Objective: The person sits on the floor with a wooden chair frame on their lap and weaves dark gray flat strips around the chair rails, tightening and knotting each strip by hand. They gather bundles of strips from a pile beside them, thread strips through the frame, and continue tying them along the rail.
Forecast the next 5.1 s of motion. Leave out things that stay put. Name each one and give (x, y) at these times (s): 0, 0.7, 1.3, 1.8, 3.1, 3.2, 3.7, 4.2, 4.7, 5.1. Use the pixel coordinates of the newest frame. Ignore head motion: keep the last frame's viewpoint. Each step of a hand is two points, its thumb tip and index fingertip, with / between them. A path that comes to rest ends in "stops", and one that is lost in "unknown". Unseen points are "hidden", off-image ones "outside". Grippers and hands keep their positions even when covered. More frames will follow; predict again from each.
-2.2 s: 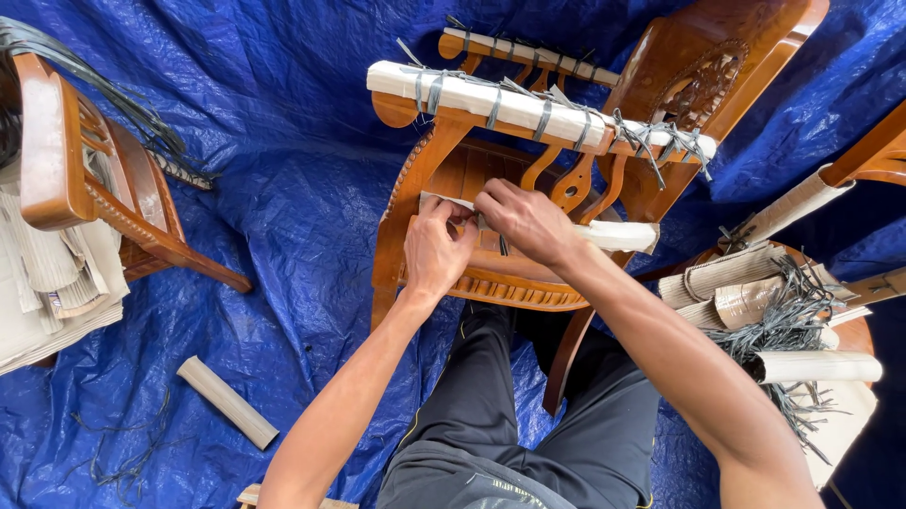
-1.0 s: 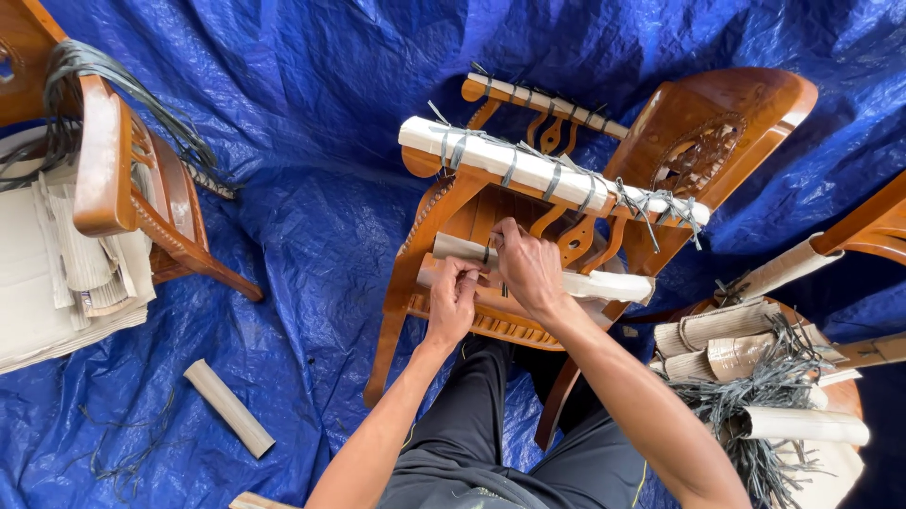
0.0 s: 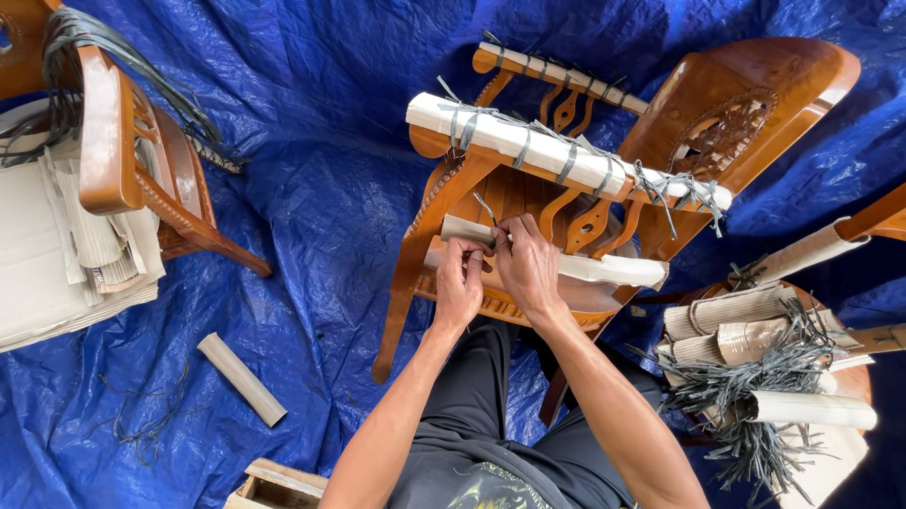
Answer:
left hand: (481, 249)/(480, 252) (484, 237)/(482, 234) (486, 244)/(482, 229) (481, 252)/(478, 248) (490, 244)/(483, 223) (491, 243)/(482, 223) (485, 236)/(486, 219) (483, 234)/(487, 227) stops

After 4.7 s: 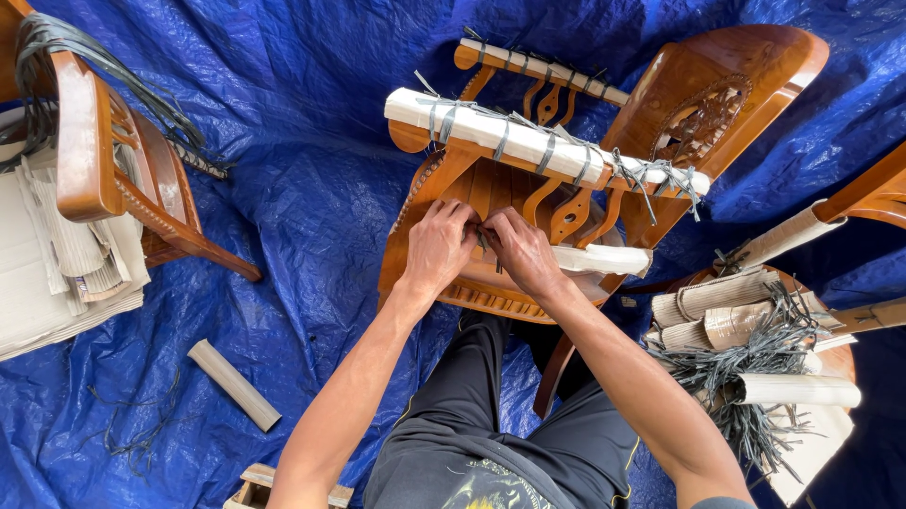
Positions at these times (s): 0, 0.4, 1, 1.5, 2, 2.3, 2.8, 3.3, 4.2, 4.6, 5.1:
bundle of dark gray strips: (731, 361) (731, 361) (731, 361) (731, 361) (731, 361) (731, 361) (739, 342) (721, 340) (626, 321) (510, 308) (514, 308)
left hand: (469, 229)/(469, 222) (467, 230)/(467, 221) (468, 221)/(466, 217) (471, 219)/(474, 211) (472, 299)/(474, 278) (514, 362)/(521, 343) (525, 353)/(533, 334) (508, 361)/(515, 341) (516, 330)/(517, 308) (498, 314)/(501, 300) (497, 316)/(498, 311)
right hand: (487, 236)/(491, 225) (487, 241)/(492, 229) (490, 253)/(500, 247) (507, 274)/(514, 260) (671, 363)/(679, 359) (696, 388)/(716, 388) (709, 330)/(720, 329) (702, 327)/(710, 333) (606, 344)/(635, 334) (499, 349)/(519, 318) (506, 333)/(504, 325)

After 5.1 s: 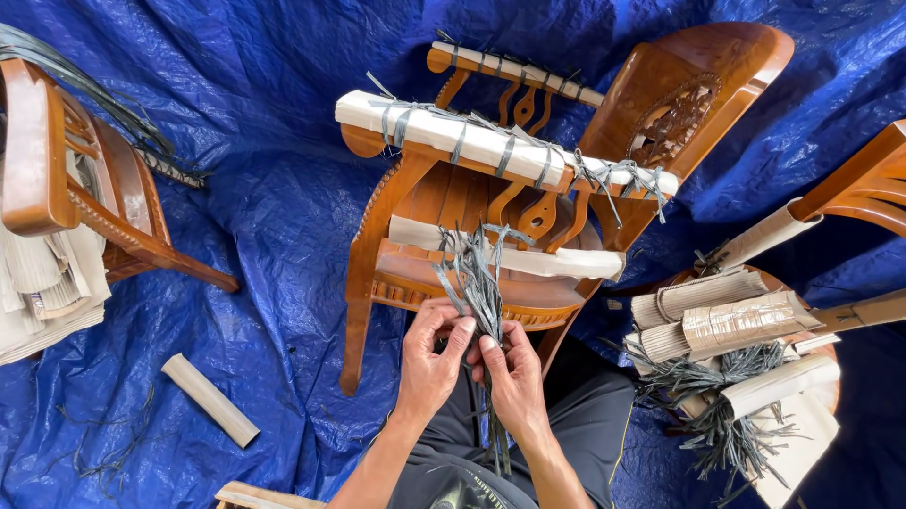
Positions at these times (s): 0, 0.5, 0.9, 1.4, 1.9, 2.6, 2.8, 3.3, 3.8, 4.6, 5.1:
bundle of dark gray strips: (486, 314) (483, 309) (485, 312) (486, 314) (486, 321) (575, 328) (730, 354) (726, 364) (718, 362) stops
dark gray flat strip: (456, 298) (445, 299) (439, 303) (431, 300) (411, 292) (354, 272) (349, 278) (365, 286) (463, 308) (531, 305) (469, 316)
left hand: (470, 322)/(472, 317) (460, 315)/(463, 304) (455, 315)/(456, 301) (439, 308)/(451, 295) (420, 299)/(430, 287) (351, 271)/(361, 261) (342, 274)/(352, 263) (364, 286)/(374, 275) (463, 313)/(472, 305) (440, 295)/(447, 277) (437, 244)/(439, 197)
right hand: (483, 340)/(481, 331) (477, 342)/(470, 334) (476, 342)/(470, 345) (477, 345)/(470, 347) (476, 351)/(471, 361) (565, 357)/(558, 355) (738, 341)/(728, 347) (746, 342)/(752, 344) (548, 314)/(534, 306) (529, 303)/(516, 295) (473, 310)/(464, 312)

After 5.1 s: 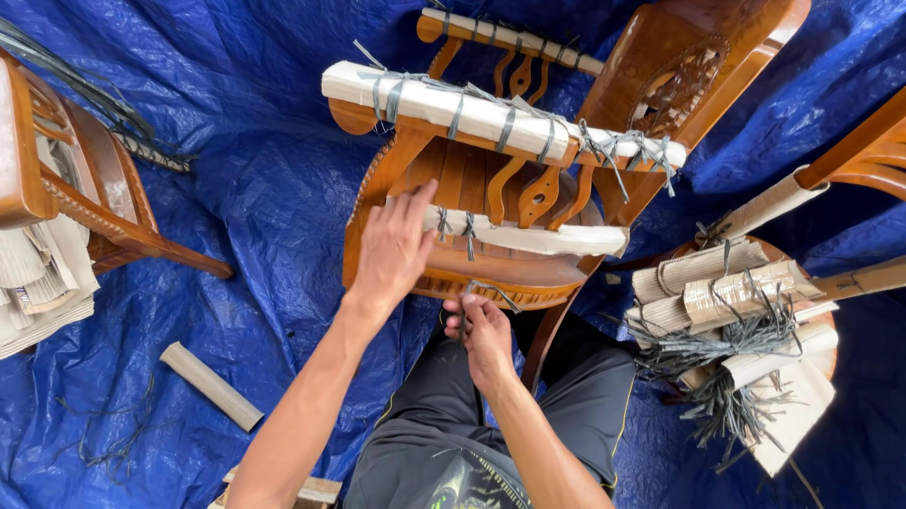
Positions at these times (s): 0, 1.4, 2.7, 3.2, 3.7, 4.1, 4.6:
dark gray flat strip: (466, 301) (423, 228) (415, 234) (421, 197) (419, 191) (424, 230) (423, 209)
left hand: (432, 230)/(432, 180) (433, 201)/(417, 171) (411, 209)/(408, 198) (397, 228)/(411, 209) (420, 229)/(421, 222) (421, 220)/(420, 210) (421, 224)/(421, 213)
right hand: (470, 294)/(461, 297) (433, 218)/(419, 211) (430, 234)/(415, 237) (445, 145)/(434, 156) (463, 151)/(452, 168) (419, 232)/(428, 211) (418, 218)/(411, 214)

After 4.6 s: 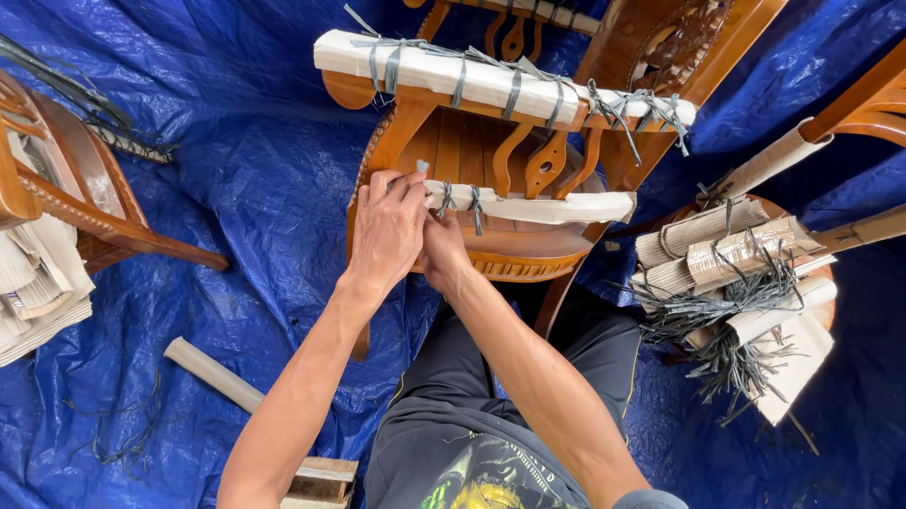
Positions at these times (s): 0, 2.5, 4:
dark gray flat strip: (425, 191) (454, 145) (448, 149)
left hand: (426, 205)/(425, 194) (431, 183)/(432, 191) (440, 140)/(428, 132)

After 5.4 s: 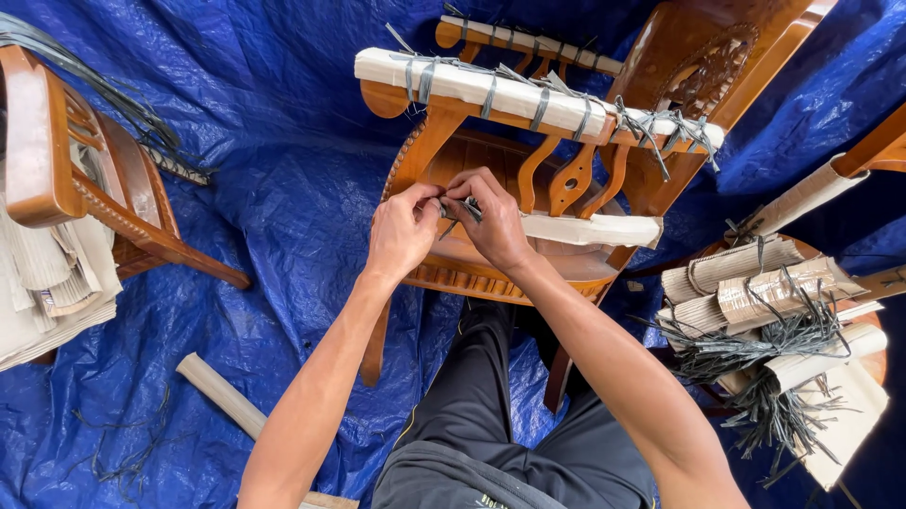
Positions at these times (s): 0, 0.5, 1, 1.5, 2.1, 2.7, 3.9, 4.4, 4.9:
left hand: (432, 194)/(436, 187) (435, 216)/(429, 216) (437, 213)/(441, 221) (436, 212)/(438, 217) (433, 214)/(436, 220) (446, 175)/(438, 178) (441, 205)/(442, 194) (445, 202)/(441, 196) (441, 200)/(434, 198)
right hand: (446, 202)/(456, 193) (457, 171)/(463, 173) (461, 170)/(464, 168) (450, 183)/(462, 187) (453, 176)/(458, 180) (450, 194)/(447, 193) (448, 191)/(462, 197) (450, 199)/(465, 194) (451, 198)/(461, 187)

